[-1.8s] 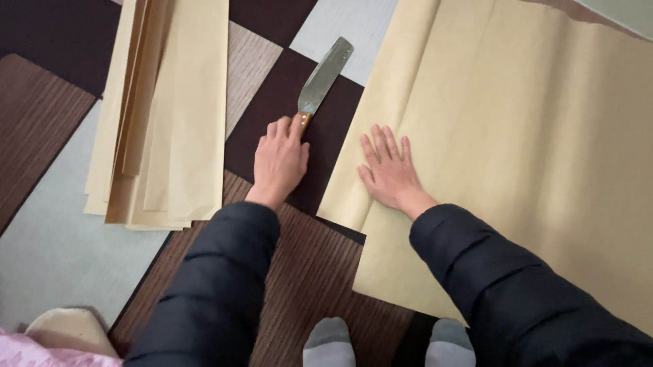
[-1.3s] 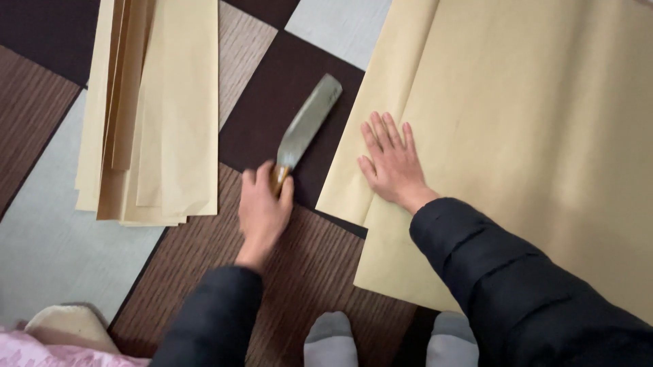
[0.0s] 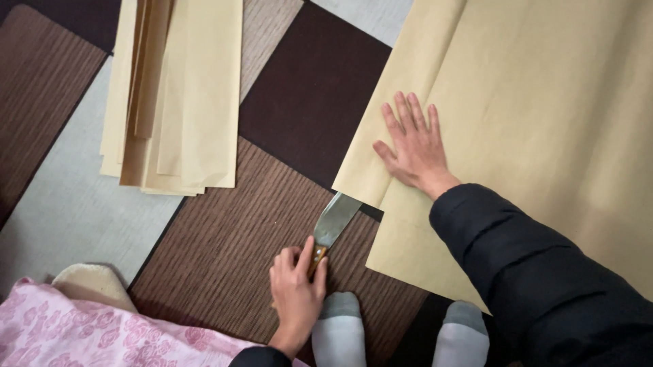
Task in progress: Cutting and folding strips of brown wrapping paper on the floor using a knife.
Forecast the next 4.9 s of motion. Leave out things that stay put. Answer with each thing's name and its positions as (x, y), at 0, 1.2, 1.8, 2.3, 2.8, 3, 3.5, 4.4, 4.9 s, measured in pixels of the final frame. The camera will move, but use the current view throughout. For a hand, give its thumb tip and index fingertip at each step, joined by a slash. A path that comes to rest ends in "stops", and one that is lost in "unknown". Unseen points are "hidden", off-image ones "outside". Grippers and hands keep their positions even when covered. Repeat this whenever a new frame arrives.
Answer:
wooden-handled knife: (324, 240) (326, 230) (318, 241) (318, 246) (320, 235) (324, 218) (324, 210) (335, 170) (344, 138)
left hand: (323, 262)/(310, 239) (326, 251)/(313, 228) (318, 262)/(305, 240) (318, 268)/(305, 244) (319, 257)/(306, 233) (323, 240)/(310, 218) (321, 233)/(308, 211) (336, 194)/(323, 172) (350, 176)/(351, 150)
right hand: (378, 143)/(388, 104) (373, 148)/(389, 105) (372, 150)/(389, 107) (371, 162)/(386, 118) (371, 165)/(389, 118) (369, 167)/(390, 118) (368, 174)/(390, 124) (366, 179)/(389, 128) (368, 177)/(388, 131)

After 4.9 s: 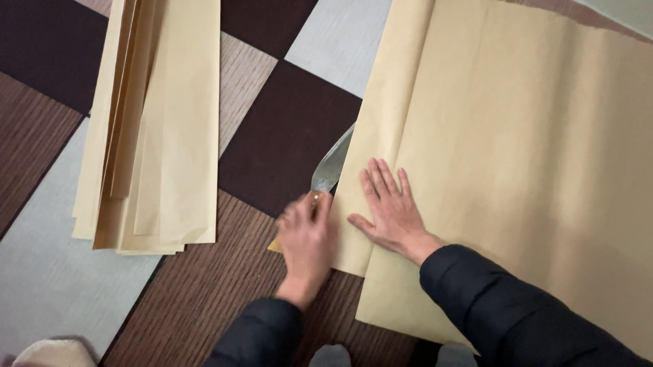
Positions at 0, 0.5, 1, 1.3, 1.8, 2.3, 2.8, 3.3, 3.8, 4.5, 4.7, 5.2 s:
wooden-handled knife: (321, 183) (318, 182) (318, 182) (318, 191) (320, 186) (331, 137) (334, 131) (341, 97) (347, 69) (352, 39) (353, 28) (361, 5)
left hand: (330, 220)/(329, 195) (349, 237)/(346, 213) (335, 215)/(330, 192) (312, 215)/(299, 199) (316, 212)/(302, 197) (331, 165)/(316, 149) (334, 162)/(319, 148) (340, 130)/(326, 116) (345, 108)/(332, 94) (349, 80)/(335, 66) (349, 69)/(336, 57) (356, 48)/(342, 36)
right hand: (349, 218)/(363, 172) (363, 139)/(364, 114) (367, 110)/(372, 78) (367, 110)/(378, 79) (362, 111)/(383, 76) (358, 115)/(378, 77) (356, 117)/(378, 78) (355, 120)/(377, 79) (351, 119)/(372, 81) (347, 124)/(367, 83) (345, 126)/(365, 83) (342, 128)/(364, 85)

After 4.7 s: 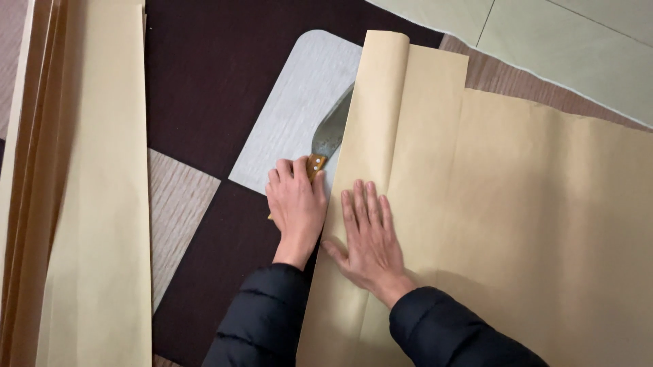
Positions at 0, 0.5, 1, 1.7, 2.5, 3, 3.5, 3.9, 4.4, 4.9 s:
wooden-handled knife: (323, 147) (332, 115) (328, 97) (311, 276) stops
brown paper strip: (357, 189) (357, 189) (357, 189) (363, 217) (286, 218) (162, 259) (148, 222) (116, 322) stops
narrow brown paper sheet: (418, 194) (418, 194) (418, 194) (418, 194) (418, 194) (418, 194) (418, 194) (418, 194) (373, 199) (381, 212)
left hand: (325, 176)/(307, 162) (331, 146)/(314, 133) (330, 128)/(312, 121) outside/(327, 352) outside/(212, 364) outside (136, 341)/(135, 329) (191, 357)/(161, 336) (322, 343)/(288, 305) outside/(351, 333)
right hand: (324, 244)/(345, 191) (320, 247)/(344, 194) (326, 248)/(342, 195) (341, 256)/(359, 253) (343, 309)/(347, 257) outside/(235, 313) outside/(254, 316) (341, 331)/(338, 282) outside/(391, 325) (394, 346)/(392, 310)

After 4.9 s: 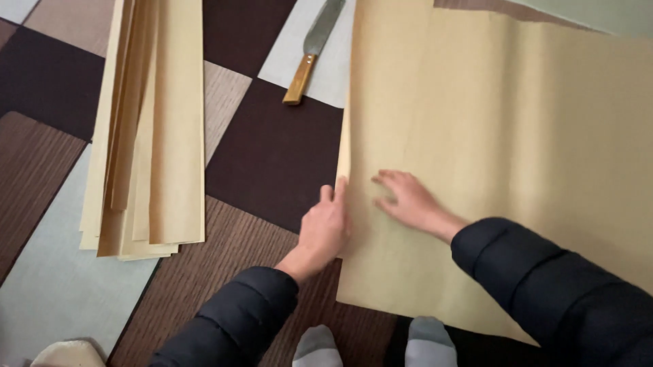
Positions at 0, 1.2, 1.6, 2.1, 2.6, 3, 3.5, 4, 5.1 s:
narrow brown paper sheet: (372, 127) (383, 160) (383, 162) (385, 164) (384, 166) (384, 167) (384, 168) (384, 169) (389, 147)
left hand: (339, 218)/(340, 180) (352, 244)/(361, 204) (352, 241)/(361, 204) (353, 240)/(362, 204) (353, 240)/(362, 204) (353, 240)/(361, 204) (353, 240)/(362, 205) (353, 241)/(363, 206) (343, 248)/(351, 216)
right hand: (375, 201)/(375, 179) (398, 189)/(403, 194) (400, 189)/(406, 195) (400, 189)/(406, 195) (400, 190)/(406, 195) (399, 190)/(406, 197) (399, 190)/(406, 197) (400, 191)/(406, 198) (379, 199)/(373, 194)

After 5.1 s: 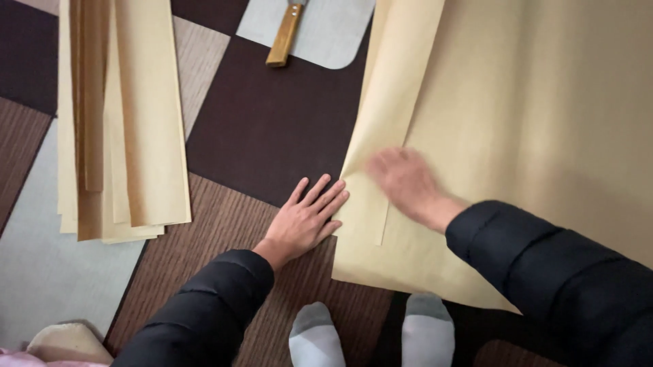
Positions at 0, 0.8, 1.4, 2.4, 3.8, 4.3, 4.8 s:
narrow brown paper sheet: (386, 117) (385, 117) (384, 117) (375, 126) (371, 120) (376, 111) (374, 96)
left hand: (340, 224)/(347, 191) (340, 228)/(348, 196) (335, 236)/(344, 204) (318, 238)/(331, 215) (322, 234)/(333, 201) (336, 199)/(335, 186) (345, 147)/(352, 117)
right hand: (376, 173)/(370, 168) (364, 174)/(344, 150) (365, 166)/(347, 140) (352, 182)/(339, 157) (355, 125)/(349, 98) (356, 96)/(355, 68) (350, 107)/(345, 80)

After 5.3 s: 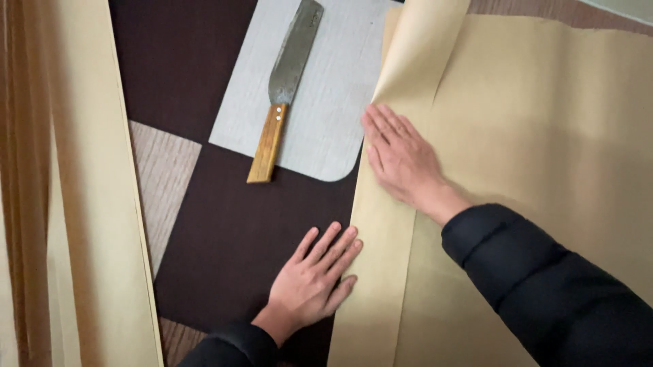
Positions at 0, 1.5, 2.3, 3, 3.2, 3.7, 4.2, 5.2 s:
wooden-handled knife: (283, 94) (283, 94) (283, 94) (283, 94) (283, 94) (283, 94) (283, 94) (297, 84)
narrow brown paper sheet: (391, 189) (394, 169) (391, 169) (397, 189) (399, 198) (397, 230) (374, 187) (377, 186)
left hand: (354, 279)/(357, 238) (354, 280)/(359, 241) (354, 285)/(358, 244) (359, 280)/(362, 246) (360, 271)/(365, 234) outside/(354, 354) (321, 306)/(333, 274) (291, 147)/(285, 114)
right hand: (371, 148)/(367, 112) (363, 58)/(384, 20) (360, 70)/(378, 31) (343, 211)/(353, 168) (351, 253)/(356, 209) (359, 249)/(361, 208) (359, 253)/(356, 214) (363, 256)/(358, 215)

